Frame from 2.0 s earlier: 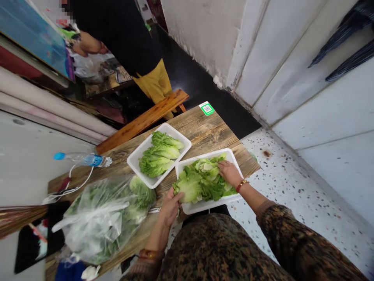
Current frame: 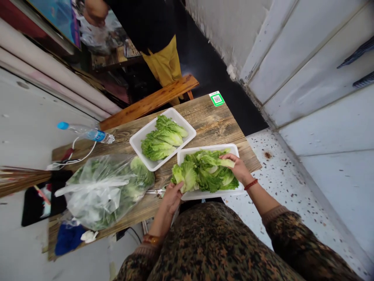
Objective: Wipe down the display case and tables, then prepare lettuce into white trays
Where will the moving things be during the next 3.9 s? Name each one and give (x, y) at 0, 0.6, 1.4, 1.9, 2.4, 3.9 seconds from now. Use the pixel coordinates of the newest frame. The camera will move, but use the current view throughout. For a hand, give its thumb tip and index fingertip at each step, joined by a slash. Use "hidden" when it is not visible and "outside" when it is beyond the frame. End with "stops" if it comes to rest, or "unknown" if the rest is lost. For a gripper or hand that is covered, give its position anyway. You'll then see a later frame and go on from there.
bunch of pale lettuce leaves: (185, 176) (195, 173) (155, 146) stops
small light green lettuce leaf: hidden hidden hidden hidden (211, 163) (195, 166)
left hand: (185, 181)/(182, 178) (198, 181)/(194, 175) (160, 151)/(155, 151) (179, 173)/(177, 171) (196, 173)/(194, 170) (205, 173)/(199, 167)
right hand: (223, 164)/(224, 159) (219, 169)/(217, 166) (223, 167)/(220, 162) (219, 170)/(218, 172) (217, 170)/(217, 172) (203, 182)/(196, 169)

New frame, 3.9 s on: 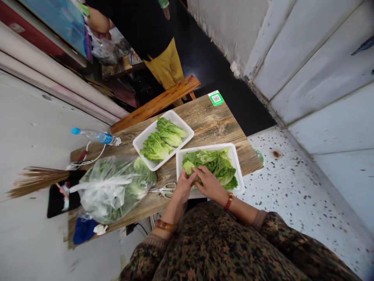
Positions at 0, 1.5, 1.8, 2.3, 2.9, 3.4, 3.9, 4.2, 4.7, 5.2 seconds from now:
small light green lettuce leaf: (189, 166) (158, 155) stops
bunch of small lettuce leaves: hidden (207, 166) (194, 170) (184, 176) (184, 180) (194, 180) (199, 178) (195, 171) (196, 166) (200, 165)
left hand: (198, 173)/(194, 168) (202, 175)/(202, 173) (199, 175)/(200, 173) (185, 178)/(183, 174) (187, 182)/(186, 179) (194, 180)/(194, 179) (193, 174)/(196, 172) (196, 170)/(193, 165) (202, 167)/(198, 163) (215, 168)/(210, 164)
right hand: (197, 182)/(191, 170) (218, 157)/(215, 157) (204, 171)/(201, 170) (213, 166)/(210, 162) (212, 166)/(216, 168) (204, 173)/(203, 172) (209, 176)/(208, 178) (207, 161)/(204, 160) (208, 168)/(212, 172) (215, 172)/(214, 173)

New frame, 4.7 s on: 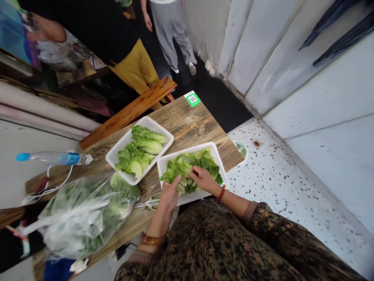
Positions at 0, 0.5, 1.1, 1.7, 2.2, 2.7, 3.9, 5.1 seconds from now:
bunch of small lettuce leaves: (179, 173) (183, 171) (182, 170) (140, 159) (133, 164) stops
bunch of large green lettuce leaves: hidden hidden hidden hidden hidden (186, 164) (177, 176) (175, 180)
left hand: (182, 175)/(179, 170) (196, 173)/(192, 170) (195, 169)/(190, 165) (149, 158)/(144, 158) (156, 169)/(154, 167) (169, 178)/(169, 176) (172, 186)/(171, 180) (172, 185)/(167, 181)
right hand: (190, 174)/(194, 178) (198, 176)/(197, 178) (256, 145)/(251, 144) (221, 155)/(218, 151) (189, 162)/(188, 156) (193, 159)/(193, 157) (210, 168)/(210, 165) (204, 173)/(206, 171)

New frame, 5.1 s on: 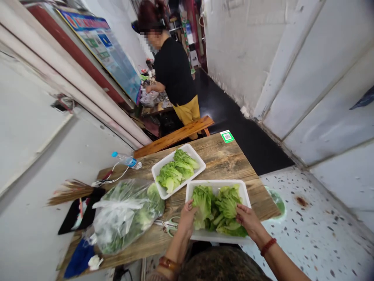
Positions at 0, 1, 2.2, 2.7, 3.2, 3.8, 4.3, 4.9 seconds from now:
bunch of large green lettuce leaves: (202, 204) (201, 205) (177, 167) stops
left hand: (200, 207)/(196, 202) (199, 209)/(198, 203) (177, 170)/(175, 171) (181, 192)/(181, 191) (193, 199)/(194, 199) (206, 201)/(206, 197) (201, 203)/(197, 190) (201, 202)/(201, 198)
right hand: (233, 208)/(235, 207) (203, 216)/(207, 216) (209, 203)/(210, 205) (201, 206)/(203, 194) (218, 194)/(219, 197) (219, 207)/(217, 207) (217, 200)/(217, 195) (208, 209)/(207, 205)

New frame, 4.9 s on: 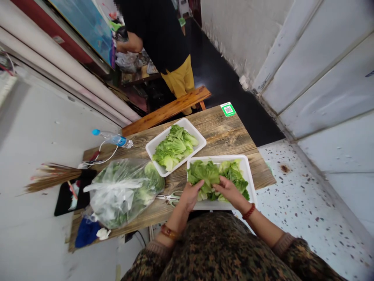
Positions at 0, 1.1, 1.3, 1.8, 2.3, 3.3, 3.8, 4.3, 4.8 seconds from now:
bunch of ruffled lettuce leaves: (204, 176) (185, 182) (193, 183) (174, 182) (176, 182) (213, 172) (212, 172) (212, 171) (204, 171)
left hand: (205, 180)/(204, 176) (190, 185)/(189, 182) (195, 185)/(197, 185) (179, 185)/(178, 183) (181, 184)/(180, 182) (220, 176)/(214, 169) (220, 174)/(213, 168) (223, 175)/(213, 169) (211, 174)/(205, 169)
right hand: (213, 185)/(211, 181) (213, 178)/(211, 174) (204, 186)/(200, 182) (200, 190)/(199, 183) (212, 182)/(207, 176) (233, 183)/(230, 168) (237, 181)/(233, 169) (224, 180)/(225, 186) (219, 177)/(219, 179)

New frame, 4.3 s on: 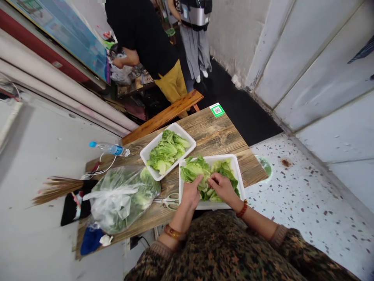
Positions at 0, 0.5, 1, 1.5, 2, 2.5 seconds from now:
bunch of ruffled lettuce leaves: (196, 171) (190, 173) (184, 175) (177, 173) (191, 171) (200, 166)
left hand: (204, 174)/(198, 169) (194, 174)/(191, 170) unknown
right hand: (208, 179)/(210, 184) (203, 176)/(204, 178) (195, 176)/(197, 183) (198, 174)/(201, 178) (198, 174)/(200, 173) unknown

